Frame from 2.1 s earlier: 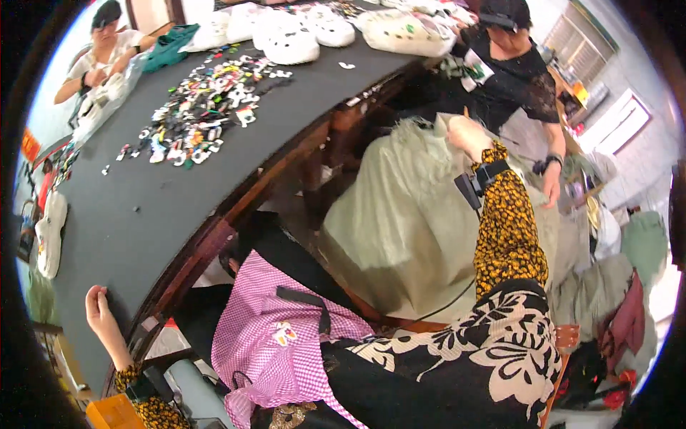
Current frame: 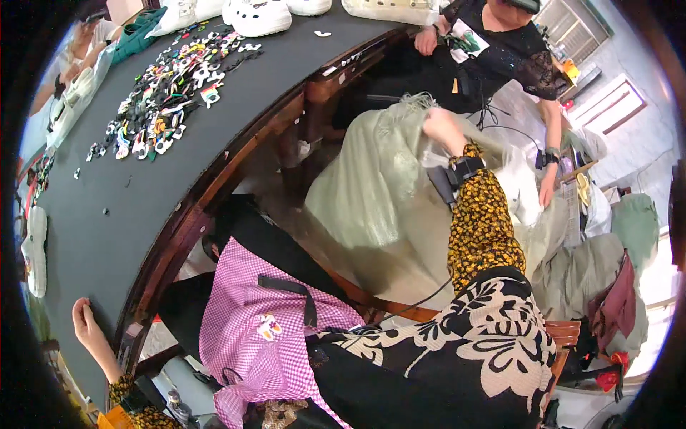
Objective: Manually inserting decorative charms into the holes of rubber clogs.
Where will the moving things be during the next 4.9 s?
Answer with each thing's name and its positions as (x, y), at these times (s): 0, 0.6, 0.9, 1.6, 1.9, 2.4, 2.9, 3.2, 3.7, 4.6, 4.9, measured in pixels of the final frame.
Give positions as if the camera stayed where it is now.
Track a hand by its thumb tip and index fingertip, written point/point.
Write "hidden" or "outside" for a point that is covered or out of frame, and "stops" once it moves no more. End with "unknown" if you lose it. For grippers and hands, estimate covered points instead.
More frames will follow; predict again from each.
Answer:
clear plastic shoe bag: hidden (373, 192) (344, 187) hidden hidden (41, 266) (38, 259) (45, 272) (43, 307) (99, 344) (99, 390)
white clog with green charms: hidden hidden hidden hidden hidden (77, 172) (72, 176) (75, 180) (75, 200) (85, 230) (82, 260)
white clog with colorful charms: hidden hidden hidden hidden hidden (48, 260) (48, 260) (52, 265) (54, 288) (119, 379) (128, 419)
large green woven sack: (391, 193) (318, 262) stops
left hand: (82, 306)/(81, 300) (145, 255)/(144, 225) (287, 270)/(287, 202) (128, 295)/(66, 267) (118, 315)/(98, 290) (99, 276)/(69, 263) (73, 269)/(67, 254) (88, 279)/(78, 264) (100, 296)/(88, 281) (70, 279)/(98, 266) (78, 286)/(95, 284)
right hand: (426, 125)/(426, 122) (359, 95)/(358, 89) (347, 63)/(349, 53) unknown

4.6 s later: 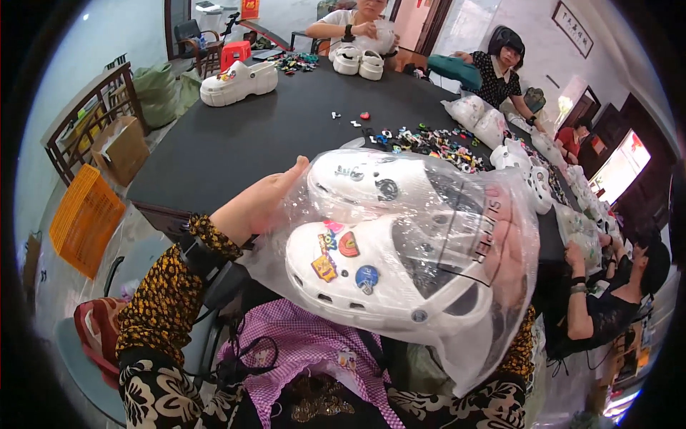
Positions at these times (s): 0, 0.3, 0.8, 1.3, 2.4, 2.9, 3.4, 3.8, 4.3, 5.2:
clear plastic shoe bag: (402, 252) (407, 270) (283, 185) (279, 169) (233, 141) stops
white clog with green charms: (402, 191) (408, 207) (454, 194) (459, 142) (391, 181) (370, 194) (359, 201) (353, 199) (367, 204) (369, 203)
white clog with colorful charms: (386, 277) (393, 299) (437, 274) (431, 203) (319, 192) (301, 167) (302, 174) stops
teal sunglasses charm: hidden hidden hidden hidden hidden (387, 186) (387, 186) (389, 187) (399, 212) (400, 216)
left hand: (307, 161)/(314, 184) (310, 175)/(315, 191) (200, 115)/(205, 125) (212, 94)/(218, 100) (270, 180)/(275, 178) (246, 123)/(249, 115) (344, 143)/(338, 159) (352, 173)/(356, 176) (352, 202)/(354, 203) (364, 198)/(366, 187)
right hand: (470, 228)/(473, 233) (489, 252)/(493, 255) (545, 248)/(537, 258) (530, 171)/(524, 196) (327, 199)/(327, 186) (273, 201)/(285, 167) (409, 178)/(400, 166) (382, 188)/(376, 173) (392, 212)/(391, 199) (392, 214)/(394, 203)

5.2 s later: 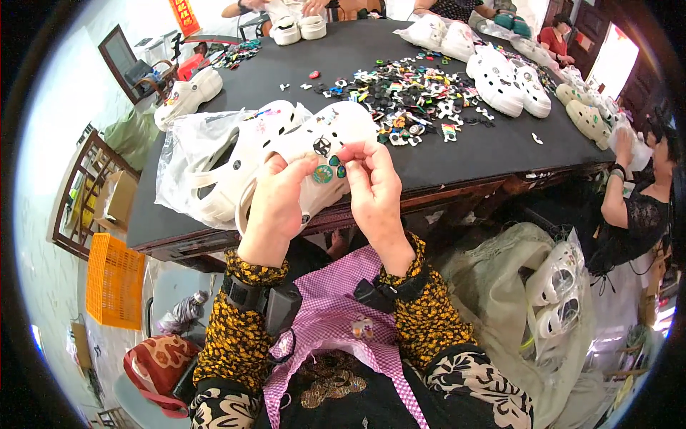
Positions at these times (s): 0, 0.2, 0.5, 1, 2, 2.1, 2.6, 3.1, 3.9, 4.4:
white clog with green charms: (316, 161) (318, 160) (318, 163) (319, 163) (317, 164) (316, 166) (305, 167) (302, 168) (309, 170) (309, 172)
teal sunglasses charm: (338, 165) (338, 164) (339, 172) (337, 172) (330, 181) (344, 167) (317, 155) (320, 163) (320, 176) hidden
black and white round charm: (322, 146) (322, 146) (322, 146) (322, 146) (322, 146) (322, 146) (318, 155) (315, 163) (318, 173) hidden
right hand: (351, 163)/(347, 151) (352, 164)/(348, 151) (350, 167)/(350, 152) (338, 177)/(346, 154) (340, 186)/(337, 173) (349, 170)/(352, 158) (332, 166)/(325, 142) (338, 167)/(329, 143) (334, 176)/(325, 160) (332, 178)/(322, 166)

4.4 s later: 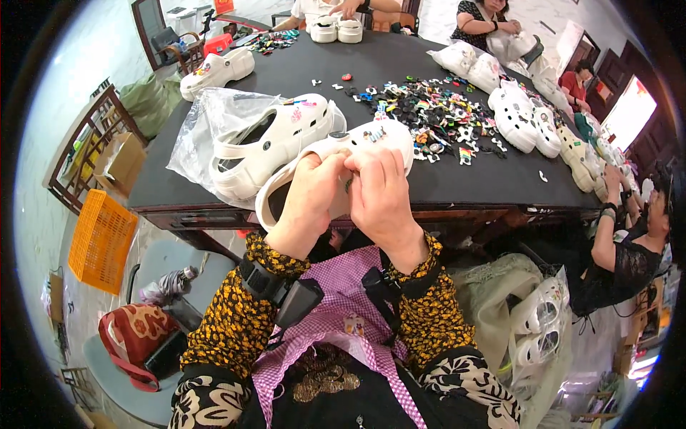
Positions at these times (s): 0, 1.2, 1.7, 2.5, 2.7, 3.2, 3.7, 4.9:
white clog with green charms: (338, 166) (340, 169) (344, 172) (342, 174) (340, 176) (341, 187) (338, 186) (339, 170)
left hand: (342, 157)/(353, 151) (335, 151)/(340, 145) (339, 144)/(345, 139) (331, 157)/(344, 152) (331, 157)/(346, 154) (337, 168)/(354, 166) (341, 176)/(357, 181) (319, 133)/(336, 144)
right hand: (359, 175)/(353, 162) (344, 143)/(350, 132) (415, 110)/(414, 105) (435, 111)/(434, 115) (415, 99)/(413, 97) (301, 135)/(306, 130) (305, 127)/(307, 122) (338, 155)/(346, 152)

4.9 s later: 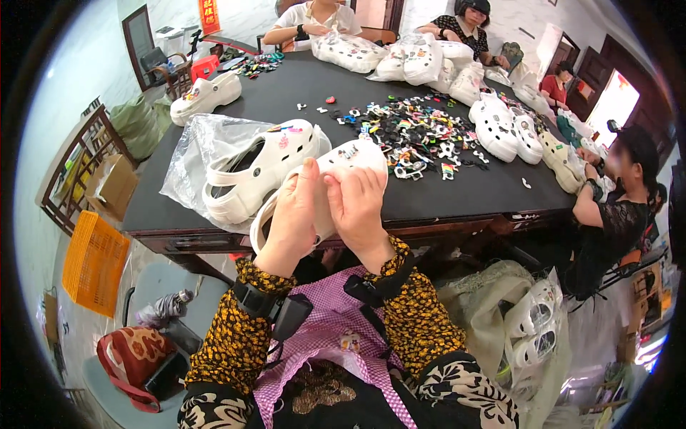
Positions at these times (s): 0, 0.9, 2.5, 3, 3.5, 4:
white clog with green charms: (327, 193) (336, 193) (311, 201) (311, 194) (330, 173) (314, 189)
white clog with colorful charms: (260, 169) (260, 169) (283, 151) (254, 123) (239, 141) (237, 183)
left hand: (306, 158)/(323, 168) (296, 154)/(313, 166) (285, 125)/(271, 146) (254, 121)/(262, 132) (242, 155)/(236, 181) (267, 198)/(266, 205)
right hand: (325, 179)/(333, 175) (321, 180)/(324, 172) (303, 187)/(301, 163) (310, 175)/(305, 157) (332, 140)/(328, 136) (290, 147)/(278, 132)

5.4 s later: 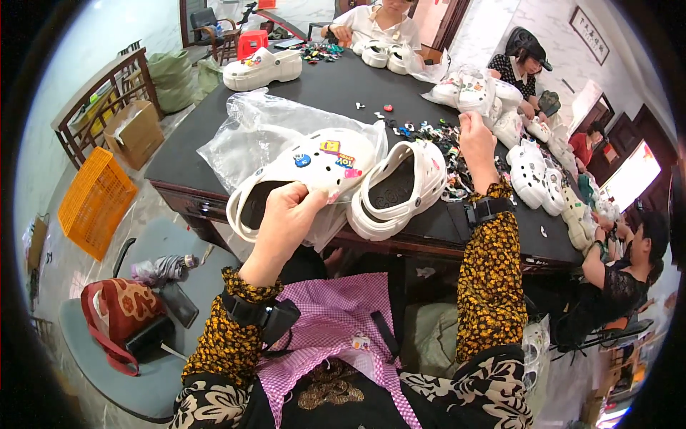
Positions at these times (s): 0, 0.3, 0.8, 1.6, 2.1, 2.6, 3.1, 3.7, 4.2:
white clog with colorful charms: (305, 177) (303, 179) (293, 182) (305, 176) (304, 178) (291, 188) (293, 187) (303, 176) (310, 170)
left hand: (324, 193)/(326, 199) (322, 195)/(326, 198) (318, 194)/(319, 212) (322, 191)/(323, 209) (327, 196)/(328, 204) (326, 204)/(324, 206) (331, 209)/(329, 212) (324, 190)/(323, 200) (329, 184)/(329, 186)
right hand: (461, 114)/(462, 114) (388, 133)/(381, 123) (337, 154)/(339, 142) (411, 102)/(414, 97) (445, 113)/(443, 113) (301, 175)/(295, 163) (277, 157)/(280, 149) (430, 91)/(430, 89) (464, 125)/(462, 125)

